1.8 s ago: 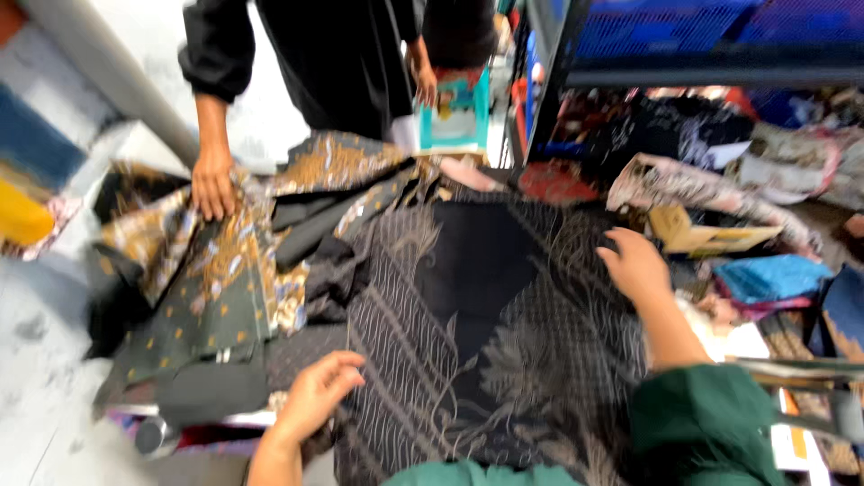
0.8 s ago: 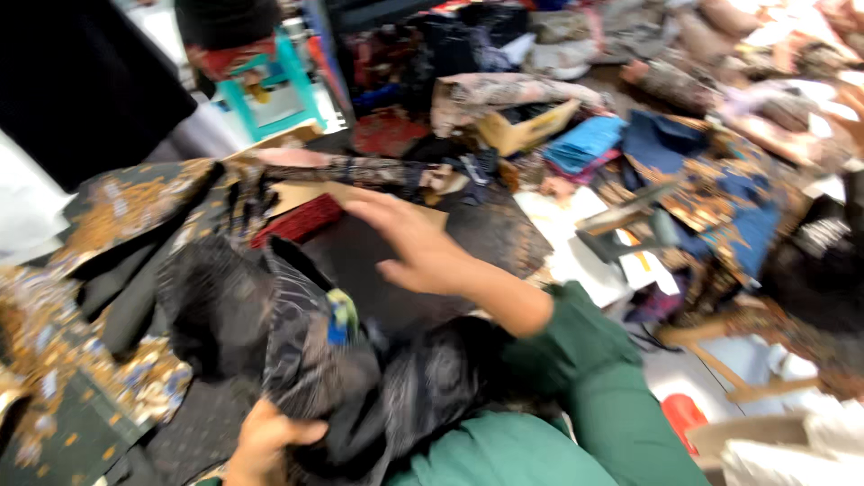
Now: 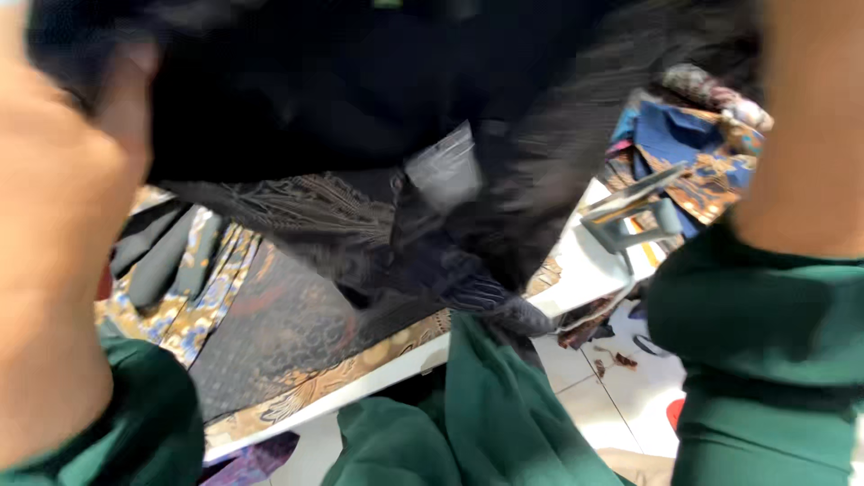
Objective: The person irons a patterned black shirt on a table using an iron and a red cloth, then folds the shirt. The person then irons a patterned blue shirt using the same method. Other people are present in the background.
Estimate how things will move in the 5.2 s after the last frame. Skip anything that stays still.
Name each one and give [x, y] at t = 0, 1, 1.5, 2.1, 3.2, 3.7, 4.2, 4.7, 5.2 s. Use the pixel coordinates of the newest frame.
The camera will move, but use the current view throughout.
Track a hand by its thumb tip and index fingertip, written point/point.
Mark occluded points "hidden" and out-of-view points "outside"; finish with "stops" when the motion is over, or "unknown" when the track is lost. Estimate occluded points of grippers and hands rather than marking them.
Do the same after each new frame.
black patterned shirt: [405, 149] [375, 327] [404, 328] [412, 357] [403, 320] [395, 306] [397, 294] [405, 308] [403, 320]
red patterned cloth: hidden [115, 415] [115, 415] [115, 415] [115, 415] [115, 415] [132, 417] [191, 432] [191, 432]
left hand: [134, 77]/[147, 75] [250, 317]/[243, 318] [267, 440]/[274, 438] [255, 393]/[212, 366] [180, 324]/[173, 327] [220, 300]/[211, 305] [226, 416]/[246, 433] [274, 430]/[273, 425] [242, 446]/[255, 444]
right hand: [544, 55]/[554, 18] [452, 258]/[467, 225] [520, 372]/[524, 374] [551, 298]/[552, 293] [446, 262]/[449, 239] [452, 218]/[455, 211] [470, 273]/[483, 266] [523, 333]/[526, 340] [549, 326]/[545, 319]

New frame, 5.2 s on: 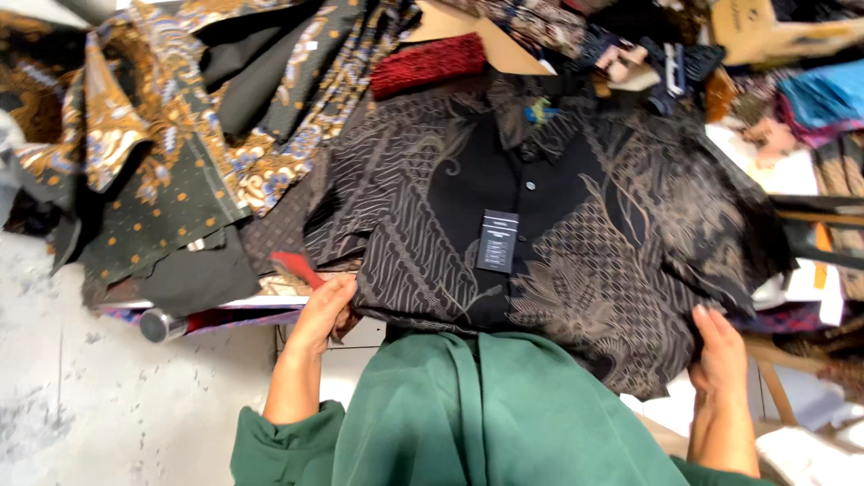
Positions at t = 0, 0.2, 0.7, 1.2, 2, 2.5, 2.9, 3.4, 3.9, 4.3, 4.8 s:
black patterned shirt: [527, 229] [518, 229] [524, 237] [517, 241] [521, 236] [527, 230] [522, 233] [537, 201] [568, 195] [555, 186] [550, 199]
left hand: [352, 284]/[361, 287] [360, 283]/[372, 276] [358, 288]/[353, 230] [348, 292]/[356, 270] [363, 263]/[354, 216] [349, 240]/[339, 219] [349, 240]/[346, 242] [344, 134]/[342, 121] [409, 222]/[398, 193] [401, 223]/[397, 200] [425, 264]/[428, 258]
right hand: [695, 313]/[690, 303] [701, 324]/[694, 306] [701, 341]/[716, 312] [694, 378]/[702, 325] [710, 265]/[723, 217] [775, 334]/[754, 328] [743, 335]/[729, 327] [804, 154]/[821, 168] [548, 246]/[568, 197] [558, 243]/[576, 197] [712, 268]/[720, 277]

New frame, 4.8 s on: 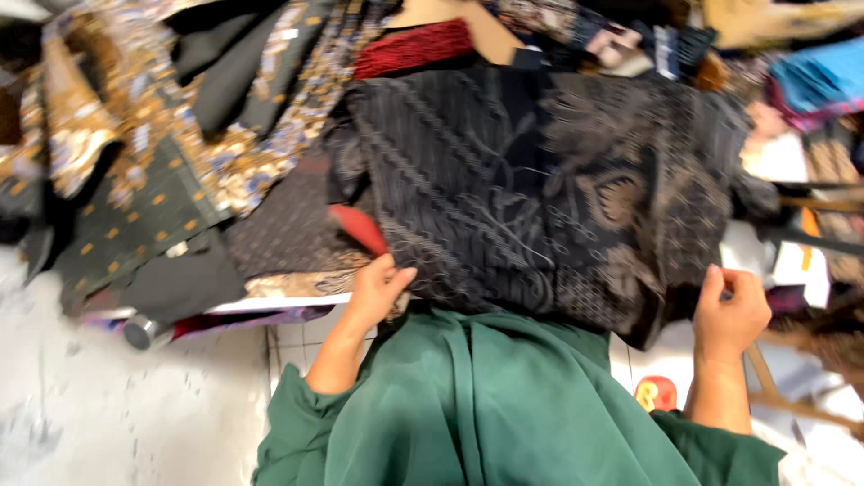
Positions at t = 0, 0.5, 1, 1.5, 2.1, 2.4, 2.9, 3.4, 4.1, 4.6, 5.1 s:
black patterned shirt: [540, 196] [544, 207] [546, 221] [543, 231] [458, 243] [410, 250] [396, 241] [415, 243] [420, 242] [467, 276] [591, 293]
left hand: [413, 271]/[415, 263] [402, 265]/[403, 261] [374, 264]/[366, 255] [508, 311]/[531, 238] [451, 240]/[458, 184] [341, 317]/[348, 271] [310, 287]/[332, 263] [350, 221]/[367, 207] [357, 231]/[371, 216] [380, 264]/[413, 226] [583, 252]/[599, 273]
right hand: [706, 268]/[714, 276] [727, 325]/[727, 325] [783, 345]/[775, 326] [520, 405]/[493, 376] [471, 366]/[450, 339] [488, 184]/[492, 129] [447, 200]/[452, 145] [470, 213]/[470, 168] [475, 216]/[480, 168] [562, 240]/[573, 173] [695, 267]/[691, 256]

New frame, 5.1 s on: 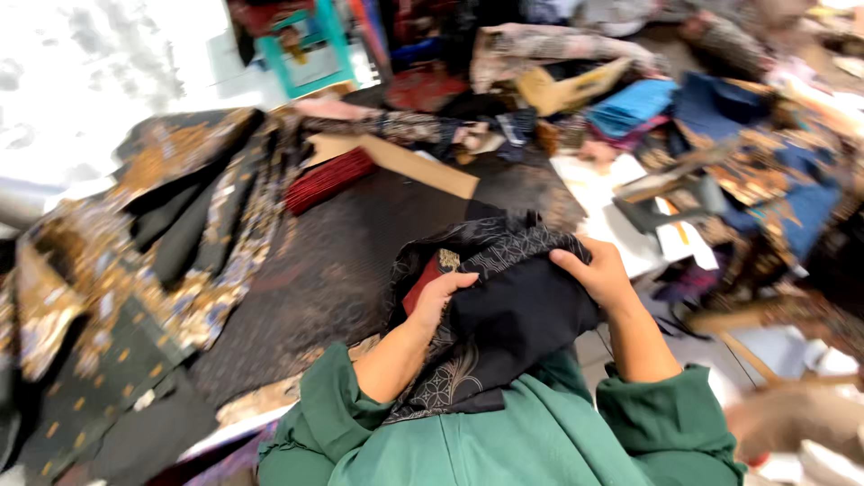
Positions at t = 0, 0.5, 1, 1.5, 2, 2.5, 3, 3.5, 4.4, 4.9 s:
black patterned shirt: [493, 311] [661, 316] [649, 309] [640, 312] [644, 312] [643, 326] [637, 326] [651, 334] [553, 326] [571, 301]
red patterned cloth: [427, 281] [427, 281] [427, 281] [427, 281] [427, 281] [427, 281] [427, 281] [427, 281] [427, 281] [442, 304]
left hand: [467, 278]/[486, 289] [610, 300]/[623, 312] [605, 288]/[619, 306] [594, 278]/[619, 301] [593, 271]/[614, 305] [608, 286]/[627, 300] [596, 311]/[622, 293] [576, 353]/[587, 325] [438, 301]/[430, 289] [471, 313]/[484, 258]
right hand: [556, 260]/[554, 255] [667, 356]/[669, 330] [649, 427]/[613, 371] [631, 360]/[648, 313] [636, 381]/[632, 363] [651, 297]/[661, 297] [663, 286]/[663, 293] [786, 334]/[780, 324] [579, 219]/[595, 214] [538, 284]/[557, 234]

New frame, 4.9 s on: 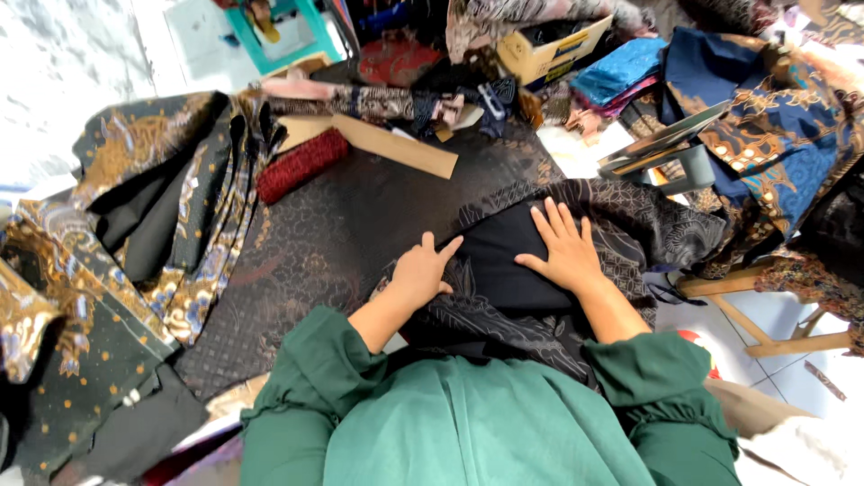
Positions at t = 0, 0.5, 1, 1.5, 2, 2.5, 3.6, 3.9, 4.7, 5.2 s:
red patterned cloth: [515, 272] [490, 299] [457, 335] [509, 304] [483, 242] [485, 241] [503, 235] [500, 233] [472, 240] [471, 234]
grey clothes iron: [667, 155] [667, 155] [667, 155] [667, 155] [667, 155] [667, 155] [789, 112] [735, 109] [569, 199] [568, 197]
left hand: [449, 289]/[460, 232] [452, 283]/[497, 234] [376, 363]/[426, 296] [456, 301]/[465, 304] [438, 245]/[434, 243] [445, 244]/[438, 234] [520, 263]/[517, 219] [517, 258]/[512, 217] [425, 240]/[419, 240] [425, 242]/[414, 246]
right hand: [516, 257]/[535, 204] [473, 329]/[462, 260] [504, 322]/[497, 318] [564, 262]/[560, 257] [533, 198]/[544, 190] [517, 230]/[520, 206] [847, 110]/[840, 124] [744, 106]/[787, 114] [508, 198]/[529, 193] [511, 196]/[530, 191]

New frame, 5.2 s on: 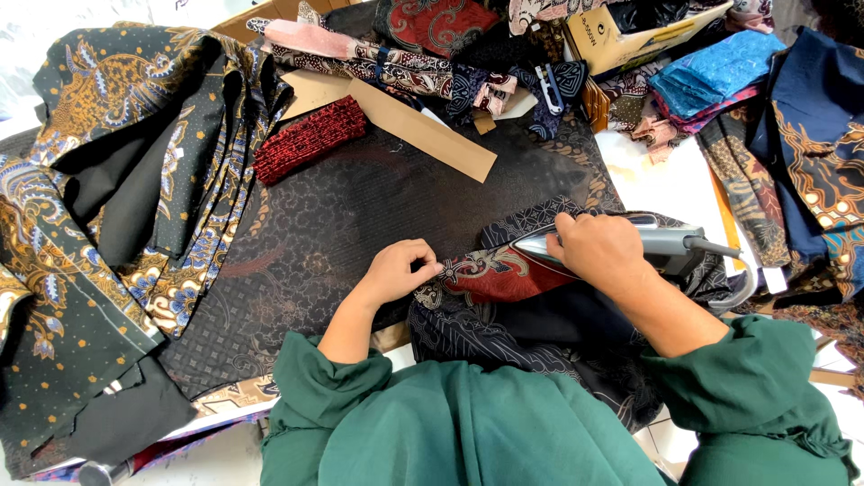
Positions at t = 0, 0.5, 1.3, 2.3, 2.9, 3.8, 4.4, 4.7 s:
red patterned cloth: [494, 273] [493, 274] [480, 281] stops
grey clothes iron: [616, 247] [618, 249] [584, 250] [580, 249] stops
right hand: [549, 235]/[573, 235] [549, 236]/[573, 232] [522, 248]/[545, 247] [519, 250]/[542, 250] stops

